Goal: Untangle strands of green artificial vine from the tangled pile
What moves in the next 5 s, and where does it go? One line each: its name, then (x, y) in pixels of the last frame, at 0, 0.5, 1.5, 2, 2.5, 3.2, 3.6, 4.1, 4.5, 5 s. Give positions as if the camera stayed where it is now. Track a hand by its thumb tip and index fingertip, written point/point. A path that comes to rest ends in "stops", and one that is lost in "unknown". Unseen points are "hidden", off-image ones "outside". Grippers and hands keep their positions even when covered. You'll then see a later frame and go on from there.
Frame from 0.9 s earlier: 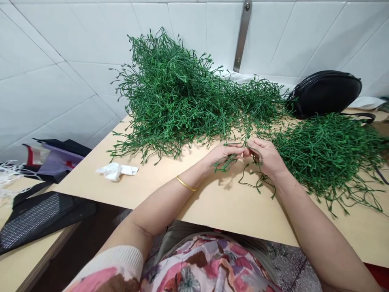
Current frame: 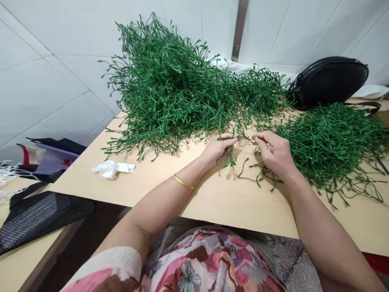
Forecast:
small tangled bunch of green vine: (234, 146) (228, 143) (230, 151) (231, 152) (232, 153) (232, 145) (232, 148) (221, 150) (240, 139) (240, 146)
left hand: (239, 140)/(236, 141) (232, 136)/(227, 138) (236, 149)/(234, 149) (236, 151)/(236, 150) (239, 147)/(238, 148) (237, 142)/(234, 141) (237, 143)/(235, 143) (238, 144)/(236, 146) (237, 138)/(234, 135) (239, 144)/(237, 145)
right hand: (257, 143)/(251, 144) (253, 158)/(252, 156) (243, 148)/(237, 146) (240, 149)/(236, 150) (240, 143)/(242, 151) (241, 141)/(236, 139) (239, 141)/(240, 148) (274, 137)/(276, 152) (271, 125)/(271, 130) (239, 148)/(237, 147)

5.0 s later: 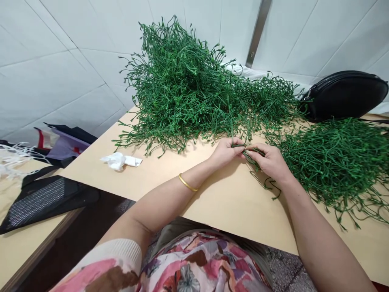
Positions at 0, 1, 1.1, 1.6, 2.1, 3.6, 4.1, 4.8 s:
left hand: (247, 149)/(245, 150) (247, 157)/(243, 151) (246, 157)/(243, 151) (250, 151)/(247, 146) (244, 145)/(241, 139) (239, 140)/(235, 141) (238, 140)/(233, 141) (241, 142)/(235, 143)
right hand: (247, 153)/(244, 152) (247, 154)/(247, 155) (246, 153)/(247, 156) (250, 152)/(252, 157) (270, 136)/(269, 143) (270, 142)/(273, 149) (246, 156)/(237, 148) (243, 151)/(243, 145)

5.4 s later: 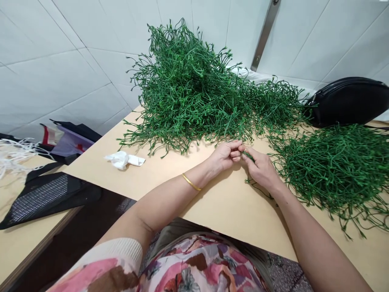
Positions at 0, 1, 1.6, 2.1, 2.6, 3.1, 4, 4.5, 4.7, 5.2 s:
small tangled bunch of green vine: (244, 152) (243, 148) (255, 151) (243, 156) (242, 153) (244, 153) (242, 157) stops
left hand: (242, 143)/(239, 145) (246, 142)/(241, 142) (261, 160)/(252, 167) (252, 145)/(243, 148) (247, 149)/(239, 147) (249, 148)/(242, 148) (245, 148)/(241, 149) (242, 143)/(240, 147) (243, 143)/(242, 149) (246, 145)/(241, 149)
right hand: (243, 156)/(238, 154) (322, 140)/(338, 137) (265, 141)/(264, 146) (246, 153)/(245, 151) (258, 151)/(251, 147) (258, 149)/(253, 147) (247, 154)/(247, 155) (252, 153)/(249, 151) (247, 153)/(246, 152) (248, 153)/(247, 151)

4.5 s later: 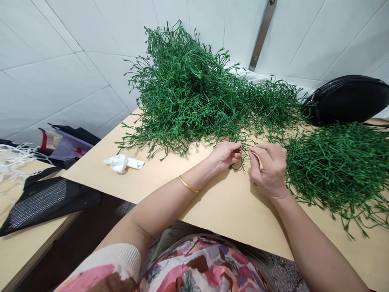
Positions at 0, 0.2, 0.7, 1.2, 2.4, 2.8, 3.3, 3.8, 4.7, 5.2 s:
right hand: (252, 154)/(250, 152) (247, 154)/(246, 152) (248, 153)/(247, 151) (247, 154)/(245, 150) (242, 158)/(242, 153) (239, 157)/(240, 165) (263, 147)/(261, 150) (251, 150)/(246, 147) (250, 151)/(246, 151) (249, 151)/(246, 151)

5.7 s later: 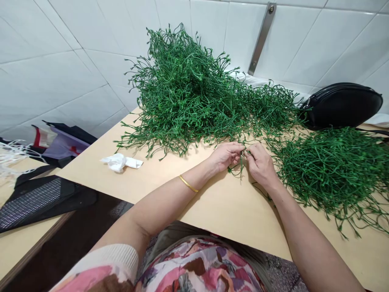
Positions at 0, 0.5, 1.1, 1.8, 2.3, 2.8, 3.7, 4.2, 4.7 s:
small tangled bunch of green vine: (241, 157) (238, 156) (236, 158) (237, 163) (239, 192) (245, 154) (260, 187) outside hidden
left hand: (245, 150)/(241, 148) (241, 144)/(236, 144) (246, 149)/(242, 150) (251, 154)/(246, 157) (253, 165)/(250, 170) (240, 137)/(242, 140) (252, 174)/(251, 168) (248, 192)/(245, 187) (242, 183)/(244, 186)
right hand: (246, 153)/(246, 158) (247, 159)/(247, 167) (327, 138)/(342, 140) (251, 154)/(246, 157) (273, 162)/(269, 178) (300, 155)/(316, 139) (272, 189)/(270, 185) outside/(348, 271) (330, 280)/(309, 250)

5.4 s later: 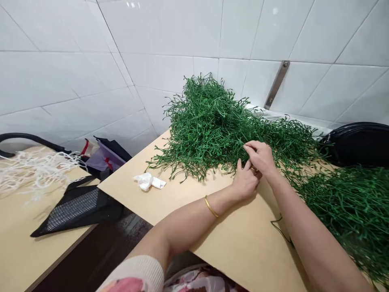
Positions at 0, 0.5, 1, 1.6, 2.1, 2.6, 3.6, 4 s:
small tangled clump of green vine: (244, 149) (283, 159) (342, 169) (260, 170) (267, 182) (263, 187) (252, 184) (281, 191)
left hand: (257, 182)/(261, 174) (260, 174)/(257, 176) (249, 159)/(251, 153) (254, 158)/(253, 162) (260, 168)/(254, 169) (266, 178)/(259, 176) (248, 159)/(249, 166) (269, 194)/(266, 178)
right hand: (244, 147)/(243, 149) (283, 145)/(285, 149) (347, 152)/(349, 164) (269, 168)/(275, 171) (272, 182)/(273, 185) (264, 186)/(260, 187) (275, 182)/(272, 184) (308, 171)/(303, 177)

